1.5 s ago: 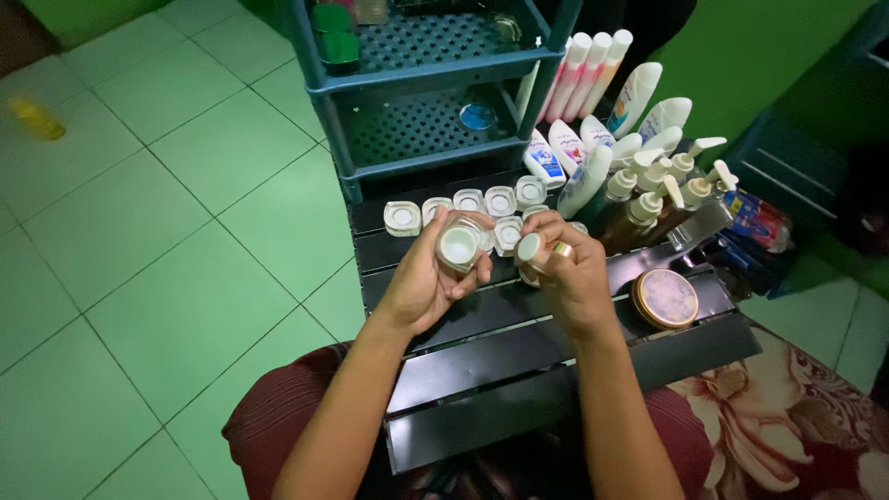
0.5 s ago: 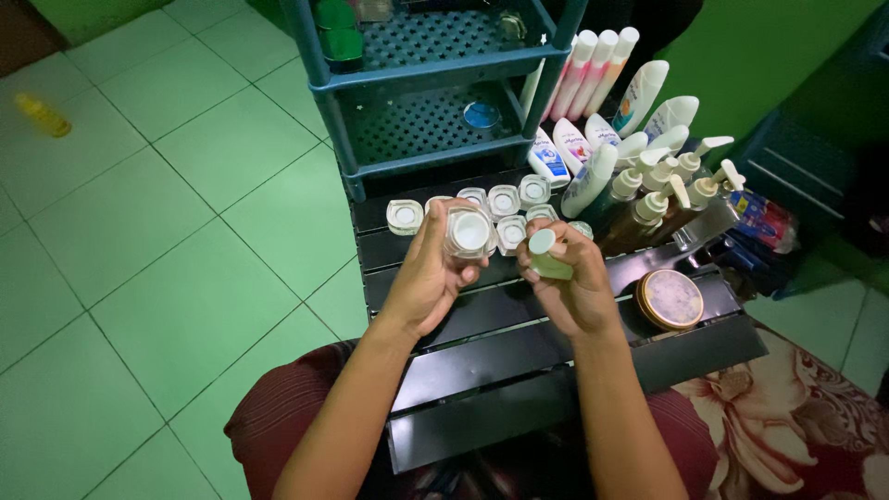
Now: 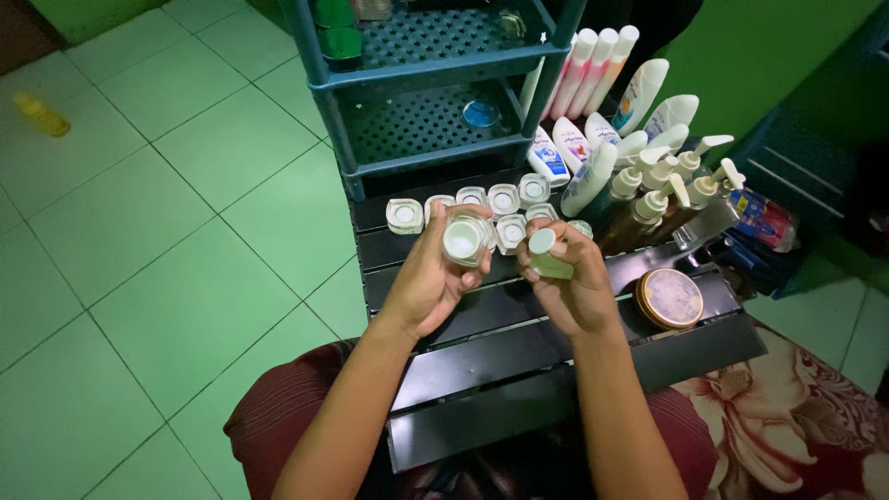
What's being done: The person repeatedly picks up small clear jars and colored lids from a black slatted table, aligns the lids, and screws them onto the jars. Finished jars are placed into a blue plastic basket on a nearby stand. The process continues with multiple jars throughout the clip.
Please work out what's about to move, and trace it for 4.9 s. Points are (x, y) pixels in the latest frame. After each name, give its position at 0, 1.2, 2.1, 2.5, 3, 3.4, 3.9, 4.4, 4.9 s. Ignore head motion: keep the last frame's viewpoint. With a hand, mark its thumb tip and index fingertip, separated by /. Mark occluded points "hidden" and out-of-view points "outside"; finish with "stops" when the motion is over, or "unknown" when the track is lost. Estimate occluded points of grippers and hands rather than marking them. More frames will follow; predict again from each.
small clear jar: (467, 239) (472, 238) (462, 241) (476, 248) (486, 256) (488, 254) (490, 252) (489, 248) (475, 238)
shiny yellow-green lid: (553, 261) (578, 272) (556, 273) (554, 260) (535, 268) (532, 268) (529, 269) (522, 266) (538, 249)
white inner seal disc: (542, 242) (597, 260) (547, 263) (522, 255) (501, 259) (499, 259) (498, 256) (495, 252) (476, 235)
left hand: (434, 205)/(487, 216) (442, 208)/(471, 215) (426, 205)/(485, 231) (462, 222)/(473, 232) (479, 229)/(487, 240) (480, 229)/(490, 240) (479, 230)/(498, 228) (475, 231)/(492, 212) (486, 240)/(488, 216)
right hand: (557, 246)/(543, 241) (623, 263)/(598, 262) (570, 265)/(548, 265) (529, 265)/(526, 263) (506, 272)/(511, 263) (503, 271)/(508, 261) (502, 270)/(507, 260) (497, 267)/(503, 256) (571, 231)/(537, 217)

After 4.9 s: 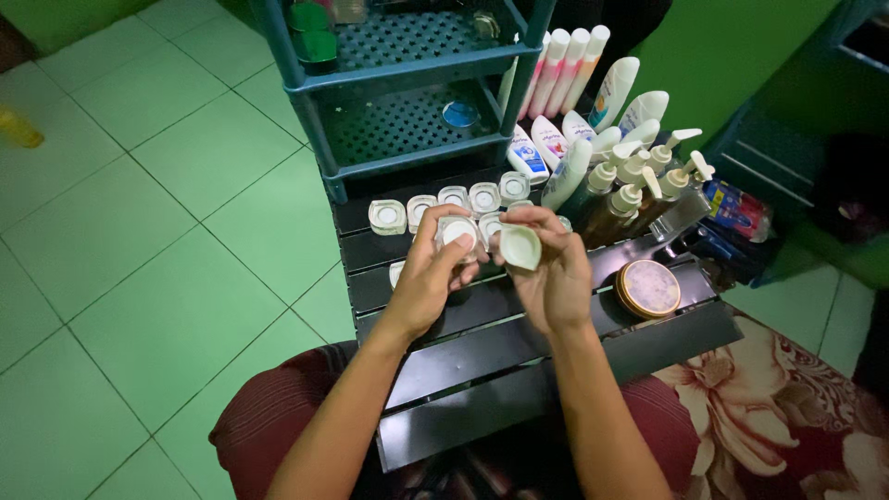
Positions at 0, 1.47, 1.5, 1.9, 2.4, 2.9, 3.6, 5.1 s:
small clear jar: (457, 237) (460, 225) (461, 225) (468, 231) (464, 239) (473, 239) (468, 223) (360, 162)
shiny yellow-green lid: (520, 247) (500, 221) (499, 223) (492, 234) (482, 246) (494, 243) (482, 225) (363, 152)
left hand: (468, 239)/(470, 216) (449, 227)/(460, 191) (452, 229)/(460, 191) (461, 235)/(469, 200) (461, 240)/(468, 211) (476, 254)/(480, 212) (455, 231)/(462, 189) (292, 150)/(302, 137)
right hand: (551, 228)/(517, 215) (495, 251)/(508, 200) (494, 254)/(506, 203) (487, 261)/(494, 206) (486, 270)/(488, 222) (495, 258)/(491, 222) (474, 254)/(497, 201) (376, 186)/(390, 141)

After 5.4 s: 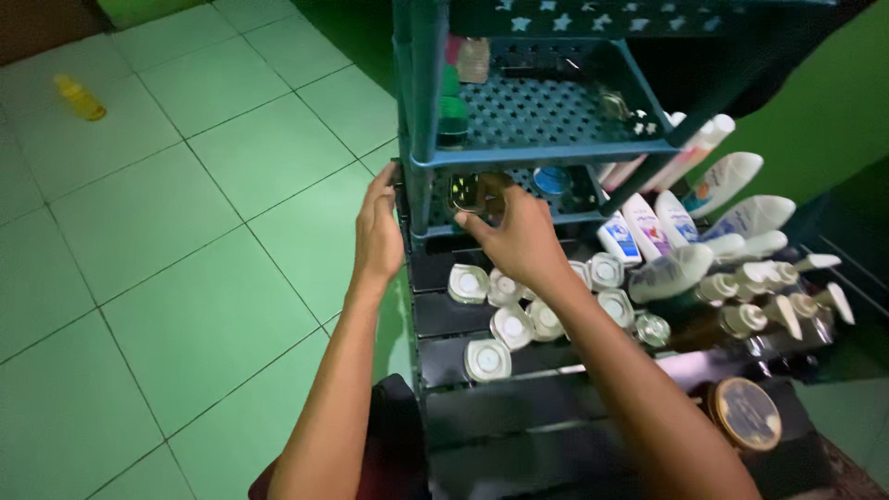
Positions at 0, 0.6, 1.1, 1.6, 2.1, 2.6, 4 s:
small clear jar: (464, 199) hidden hidden hidden (441, 191) stops
shiny yellow-green lid: (464, 187) hidden hidden hidden (442, 178) stops
left hand: (383, 190)/(392, 161) (382, 186)/(394, 161) (388, 186)/(397, 162) (374, 220)/(382, 219) (480, 269)/(479, 279) (511, 299)/(515, 301) (538, 324)/(545, 321)
right hand: (462, 219)/(479, 186) (430, 189)/(440, 181) (430, 178)/(437, 171) (491, 218)/(508, 183) (613, 323)/(614, 298) (636, 356)/(637, 332) (567, 365)/(587, 336)

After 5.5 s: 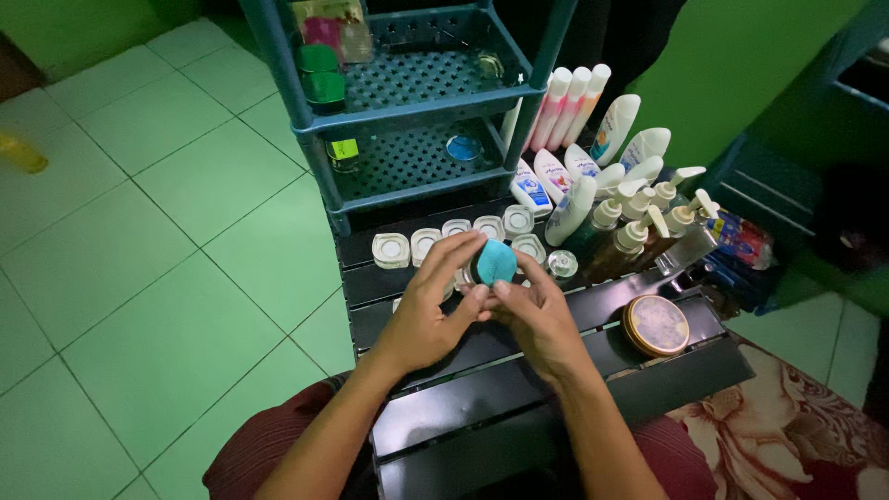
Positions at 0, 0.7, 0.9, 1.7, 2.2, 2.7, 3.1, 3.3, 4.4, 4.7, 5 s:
small clear jar: (485, 269) (486, 291) (481, 292) (472, 279) (478, 262) (471, 254) (458, 257) (469, 260) (449, 259) (443, 254) (451, 253)
shiny teal lid: (496, 262) (498, 291) (488, 293) (491, 276) (496, 272) (488, 254) (476, 258) (501, 278) (528, 275) (521, 272) (522, 270)
left hand: (482, 293)/(482, 236) (486, 317)/(494, 267) (486, 320)/(494, 267) (486, 307)/(485, 258) (484, 283)/(483, 239) (476, 264)/(478, 234) (450, 247)/(467, 234) (459, 252)/(476, 240) (419, 233)/(465, 237) (408, 228)/(452, 231) (415, 234)/(446, 233)
right hand: (501, 283)/(492, 252) (483, 279)/(496, 263) (501, 271)/(500, 266) (509, 273)/(487, 268) (509, 260)/(493, 274) (488, 264)/(490, 257) (463, 290)/(480, 234) (474, 268)/(485, 245) (544, 252)/(510, 253) (540, 249)/(502, 251) (540, 244)/(499, 251)

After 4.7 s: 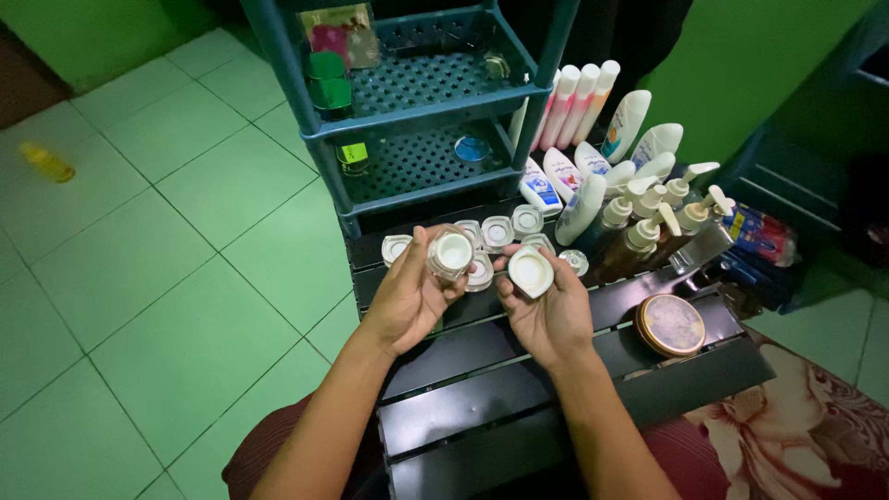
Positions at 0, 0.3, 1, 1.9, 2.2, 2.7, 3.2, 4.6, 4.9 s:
shiny teal lid: (529, 272) (530, 271) (527, 272) (530, 266) (528, 266) (507, 275) (486, 262) stops
white inner seal disc: (529, 272) (530, 271) (527, 272) (530, 265) (528, 264) (507, 275) (484, 262) stops
left hand: (415, 230)/(458, 232) (422, 235)/(453, 234) (425, 235)/(462, 229) (460, 290)/(450, 250) (466, 293)/(444, 235) (511, 309)/(496, 247) (488, 291)/(470, 234) stops
right hand: (548, 249)/(510, 251) (548, 244)/(506, 251) (548, 244)/(506, 251) (558, 241)/(515, 239) (558, 238)/(525, 243) (540, 248)/(507, 254) (513, 269)/(501, 259) (506, 280)/(507, 270) (507, 280)/(503, 262)

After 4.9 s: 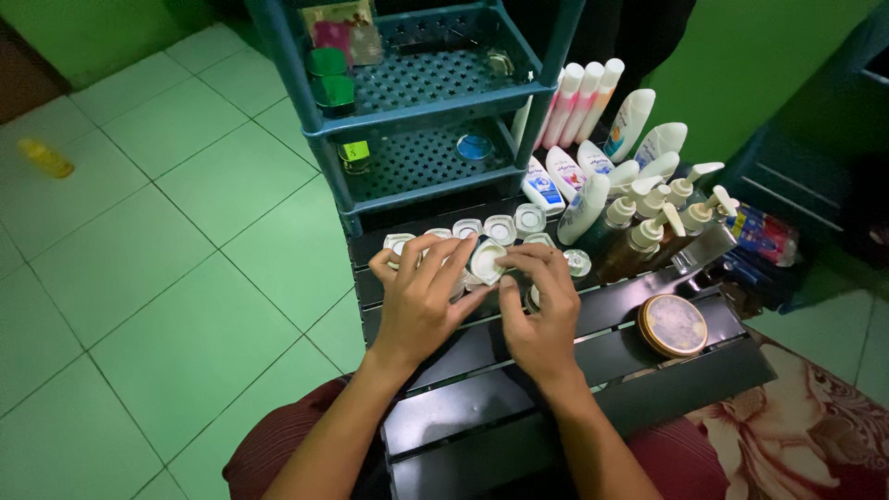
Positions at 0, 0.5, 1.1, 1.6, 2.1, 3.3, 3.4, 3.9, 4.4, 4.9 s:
shiny teal lid: (488, 262) (495, 271) (492, 268) (495, 271) (492, 268) (488, 261) (488, 258) (488, 254) (420, 225) (402, 239)
white inner seal disc: (486, 264) (495, 273) (491, 270) (495, 272) (491, 271) (487, 267) (487, 272) (485, 291) (507, 276) (517, 272)
left hand: (487, 292)/(472, 237) (488, 299)/(483, 246) (486, 296)/(478, 240) (488, 301)/(482, 246) (487, 297)/(479, 242) (480, 289)/(478, 239) (480, 285)/(479, 240) (472, 277)/(481, 236) (438, 254)/(410, 216) (415, 263)/(391, 228)
right hand: (508, 279)/(504, 261) (510, 280)/(508, 262) (509, 280)/(507, 257) (509, 280)/(506, 261) (508, 280)/(503, 257) (508, 277)/(507, 257) (518, 264)/(513, 248) (520, 262)/(490, 251) (514, 272)/(523, 249) (526, 270)/(532, 248)

